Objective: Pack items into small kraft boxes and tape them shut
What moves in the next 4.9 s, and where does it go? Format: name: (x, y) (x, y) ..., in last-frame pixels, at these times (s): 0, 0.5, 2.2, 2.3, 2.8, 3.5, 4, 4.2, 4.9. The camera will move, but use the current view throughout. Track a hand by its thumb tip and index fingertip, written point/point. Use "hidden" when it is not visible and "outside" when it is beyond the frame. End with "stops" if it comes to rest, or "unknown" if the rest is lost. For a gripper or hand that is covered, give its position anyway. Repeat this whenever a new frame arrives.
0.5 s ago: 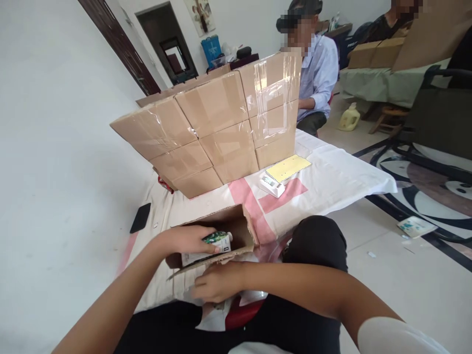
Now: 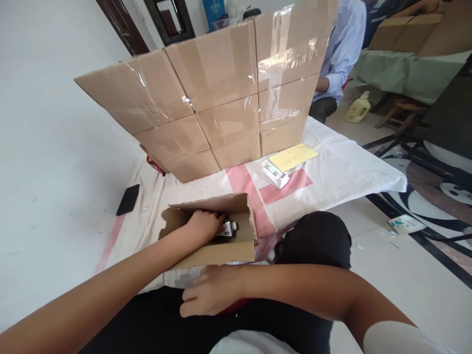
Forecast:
small kraft cardboard box: (209, 236) (209, 236) (208, 227) (208, 227) (209, 218) (212, 220) (205, 205) (201, 203) (201, 203)
left hand: (225, 231)/(223, 220) (222, 237)/(225, 224) (152, 248)/(157, 213) (160, 268)/(172, 222) (183, 230)/(184, 211) (208, 238)/(203, 217) (201, 220)/(198, 203) (223, 229)/(215, 206) (278, 189)/(271, 168)
right hand: (192, 306)/(189, 311) (188, 303)/(187, 313) (240, 221)/(232, 210) (238, 217)/(231, 210) (227, 197)/(225, 199) (230, 202)/(223, 197) (270, 152)/(269, 154) (284, 160)/(285, 165) (272, 169)/(275, 169)

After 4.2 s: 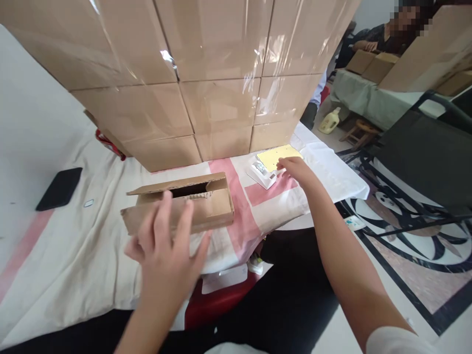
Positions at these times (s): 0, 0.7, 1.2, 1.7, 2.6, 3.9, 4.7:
left hand: (209, 237)/(202, 210) (265, 189)/(261, 166) stops
right hand: (278, 159)/(277, 165) (263, 168)/(265, 168) (269, 173)/(268, 166) (279, 183)/(281, 176) (288, 190)/(286, 184) (273, 159)/(272, 161) (279, 185)/(285, 186)

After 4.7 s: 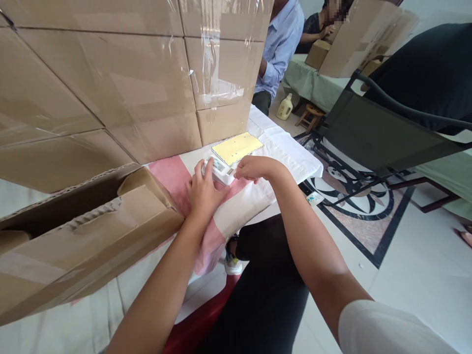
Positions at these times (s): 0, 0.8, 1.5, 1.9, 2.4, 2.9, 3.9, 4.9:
strip of clear tape: hidden hidden hidden (229, 174) (233, 184) (219, 165) hidden hidden
right hand: (238, 179)/(244, 178) (240, 177)/(245, 179) (237, 179)/(244, 181) (237, 181)/(244, 183) (242, 190)/(244, 190) (220, 169)/(227, 175) unknown

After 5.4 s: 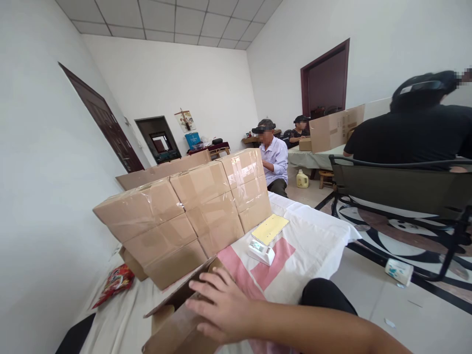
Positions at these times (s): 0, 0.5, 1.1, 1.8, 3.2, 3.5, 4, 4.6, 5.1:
small kraft cardboard box: (184, 313) (191, 318) (194, 316) (196, 313) (196, 311) (196, 311) (195, 310) (198, 309) (189, 321)
strip of clear tape: hidden outside (169, 330) (175, 317) (184, 321) (184, 322) (184, 320) (184, 320) (183, 315)
right hand: (197, 331)/(188, 305) (198, 320)/(188, 291) (198, 318)/(191, 292) (199, 319)/(194, 290) (200, 317)/(194, 291) (199, 321)/(194, 291) (192, 334)/(194, 290) (193, 333)/(195, 291) (189, 338)/(195, 290)

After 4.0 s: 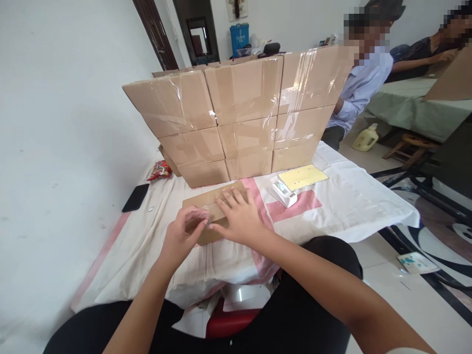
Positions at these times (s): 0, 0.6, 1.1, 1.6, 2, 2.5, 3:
left hand: (206, 222)/(198, 211) (204, 212)/(199, 204) (206, 200)/(202, 203) (208, 198)/(206, 204) (208, 199)/(206, 203) unknown

